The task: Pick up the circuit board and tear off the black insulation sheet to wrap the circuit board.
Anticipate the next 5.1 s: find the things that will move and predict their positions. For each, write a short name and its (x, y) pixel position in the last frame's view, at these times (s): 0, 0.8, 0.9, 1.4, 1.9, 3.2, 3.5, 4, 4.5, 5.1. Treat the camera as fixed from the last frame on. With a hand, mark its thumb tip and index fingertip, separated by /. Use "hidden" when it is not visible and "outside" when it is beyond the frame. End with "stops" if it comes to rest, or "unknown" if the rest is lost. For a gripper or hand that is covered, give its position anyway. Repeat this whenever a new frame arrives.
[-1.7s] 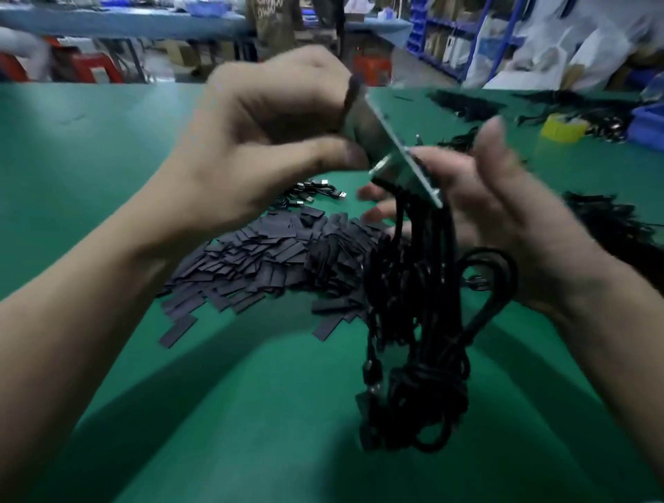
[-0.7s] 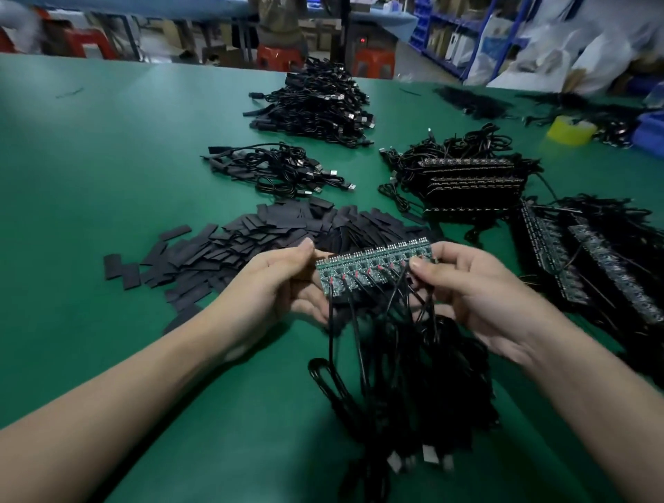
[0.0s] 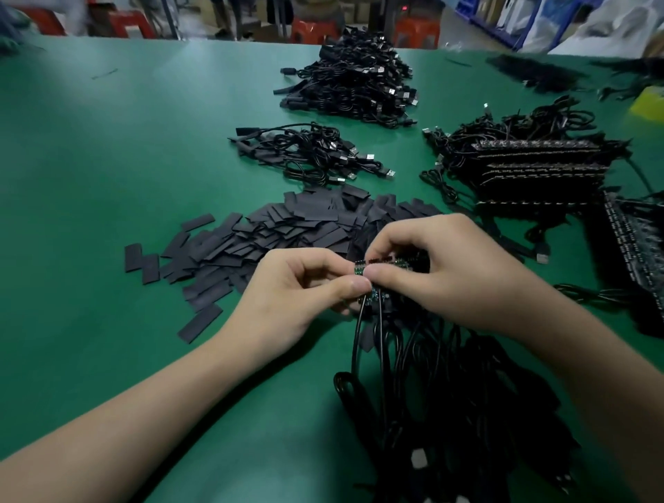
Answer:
green circuit board strip with black cables: (386, 284) (392, 305) (393, 305) (403, 310) (391, 310) stops
small circuit board with black USB cable: hidden hidden hidden (371, 293) (352, 255) (362, 256) (374, 258) (370, 261) (371, 270) (373, 281)
black insulation sleeve: hidden hidden hidden hidden hidden (346, 275) (343, 261) (340, 263) (342, 272) (354, 283)
left hand: (364, 288)/(362, 285) (364, 300)/(365, 305) (366, 302)/(367, 306) (369, 299)/(376, 299) (338, 241)/(344, 252) (357, 279)/(350, 259) (344, 269)/(342, 250) (341, 272)/(339, 254) (343, 277)/(341, 256) (356, 289)/(358, 265)
right hand: (363, 266)/(368, 272) (368, 291)/(377, 297) (370, 290)/(379, 296) (387, 292)/(393, 300) (350, 283)/(358, 296) (364, 269)/(363, 286) (388, 247)/(397, 285) (385, 253)/(393, 291) (385, 260)/(387, 294) (374, 275)/(380, 308)

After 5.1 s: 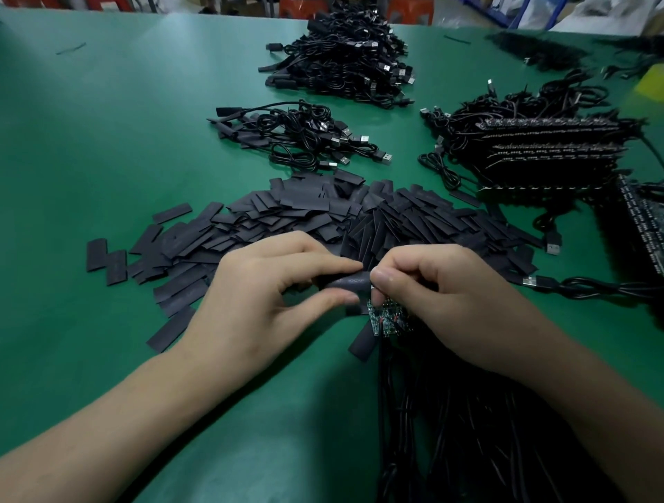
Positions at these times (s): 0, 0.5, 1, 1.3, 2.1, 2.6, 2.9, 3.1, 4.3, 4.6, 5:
small circuit board with black USB cable: (371, 280) (365, 263) (367, 269) (369, 263) (372, 267) (371, 273) (370, 272) (376, 268) (370, 285) stops
black insulation sleeve: (350, 282) (334, 266) (338, 270) (337, 264) (343, 265) (346, 258) (343, 257) (355, 265) (352, 283) (354, 285) (357, 290)
left hand: (352, 289)/(353, 261) (344, 274)/(349, 250) (350, 274)/(351, 249) (348, 270)/(351, 243) (351, 272)/(355, 241) (336, 260)/(328, 240) (338, 261)/(322, 249) (340, 265)/(321, 262) (353, 287)/(365, 266) (355, 285)/(370, 268) (360, 301)/(369, 281)
right hand: (373, 273)/(380, 311) (380, 265)/(375, 265) (378, 268)/(375, 268) (378, 267)/(378, 255) (377, 266)/(365, 265) (378, 271)/(366, 265) (373, 269)/(369, 274) (382, 269)/(374, 268) (376, 286)/(374, 277) (377, 286)/(373, 278) (376, 291)/(379, 287)

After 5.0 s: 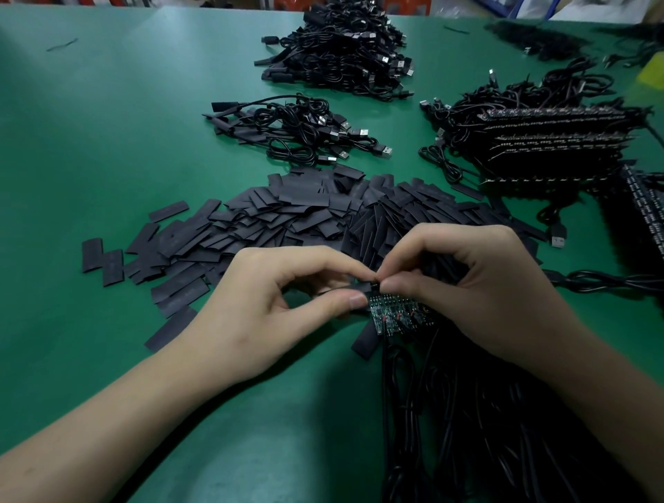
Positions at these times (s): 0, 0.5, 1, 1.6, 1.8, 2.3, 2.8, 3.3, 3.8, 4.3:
small circuit board with black USB cable: (376, 285) (371, 307) (371, 300) (376, 284) (377, 284) (377, 292) (377, 284) (392, 257) (387, 262) (386, 265)
black insulation sleeve: (361, 287) (355, 309) (359, 302) (362, 284) (362, 284) (364, 291) (367, 283) (369, 269) (366, 277) (368, 277)
left hand: (365, 298)/(373, 277) (364, 310)/(363, 303) (367, 306)/(362, 282) (362, 285)/(371, 277) (365, 286)/(372, 274) (363, 292)/(370, 278) (364, 284)/(369, 275) (362, 300)/(372, 242) (358, 313)/(374, 255) (364, 322)/(376, 263)
right hand: (380, 288)/(383, 283) (373, 307)/(380, 300) (375, 297)/(370, 293) (381, 284)/(379, 278) (381, 286)/(378, 278) (379, 292)/(377, 285) (380, 288)/(384, 281) (390, 260)/(387, 261) (388, 266)/(388, 260) (391, 275)/(388, 269)

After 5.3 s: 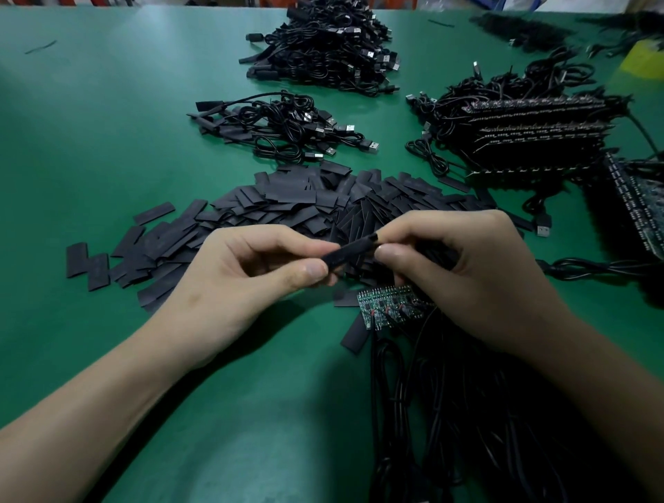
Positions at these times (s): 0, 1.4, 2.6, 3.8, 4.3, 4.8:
green circuit board strip with black cables: (394, 307) (394, 307) (394, 307) (387, 311) (400, 293) (394, 291)
small circuit board with black USB cable: (371, 241) (360, 278) (425, 56) (232, 100) stops
black insulation sleeve: (348, 252) (354, 299) (403, 45) (219, 104) stops
left hand: (326, 273)/(336, 252) (359, 328)/(355, 267) (343, 279)/(349, 261) (373, 322)/(366, 289) (366, 293)/(356, 291) (366, 296)/(366, 303)
right hand: (379, 250)/(374, 257) (367, 277)/(365, 283) (468, 90)/(464, 132) (382, 299)/(380, 284) (379, 290)/(387, 271) (369, 290)/(374, 292)

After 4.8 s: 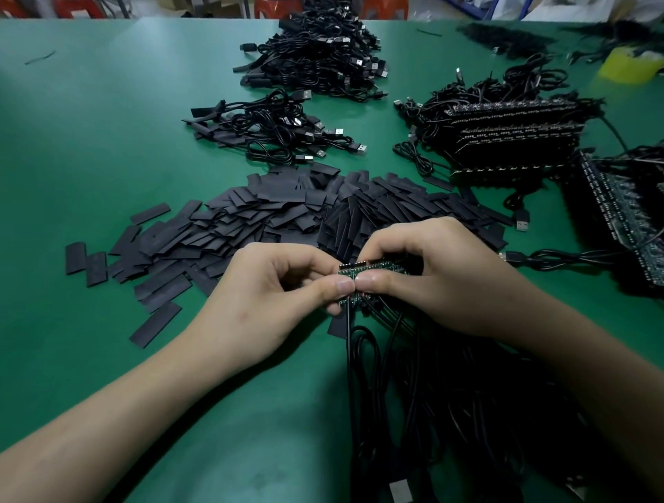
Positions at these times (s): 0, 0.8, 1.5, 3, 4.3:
green circuit board strip with black cables: (378, 280) (407, 293) (387, 289) stops
small circuit board with black USB cable: hidden (334, 253) hidden (352, 238) (359, 264)
black insulation sleeve: hidden hidden hidden (320, 245) (339, 267)
left hand: (351, 285)/(352, 292) (336, 260)/(333, 262) (351, 290)/(346, 280) (323, 250)/(319, 229) (337, 274)/(335, 247)
right hand: (355, 281)/(360, 283) (370, 262)/(364, 260) unknown

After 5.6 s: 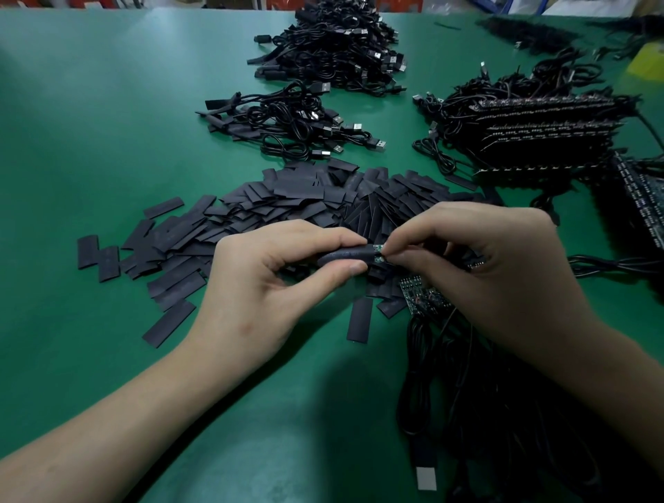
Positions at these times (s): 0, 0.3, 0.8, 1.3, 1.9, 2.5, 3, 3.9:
small circuit board with black USB cable: (378, 254) (379, 255) (381, 254) (387, 236) (394, 224) (396, 225) (387, 268) (389, 258)
black insulation sleeve: (348, 255) (350, 256) (351, 257) (357, 233) (369, 215) (368, 225) (376, 291) (376, 278)
left hand: (356, 262)/(362, 239) (359, 262)/(362, 237) (360, 261)/(364, 235) (346, 243)/(334, 218) (347, 242)/(346, 193) (336, 235)/(347, 216) (380, 319)/(385, 253) (369, 308)/(362, 256)
right hand: (393, 252)/(390, 253) (388, 257)/(387, 252) (386, 262)/(390, 254) (396, 246)/(399, 240) (397, 233)/(402, 230) (405, 232)/(409, 226) (397, 264)/(391, 254) (397, 264)/(395, 259)

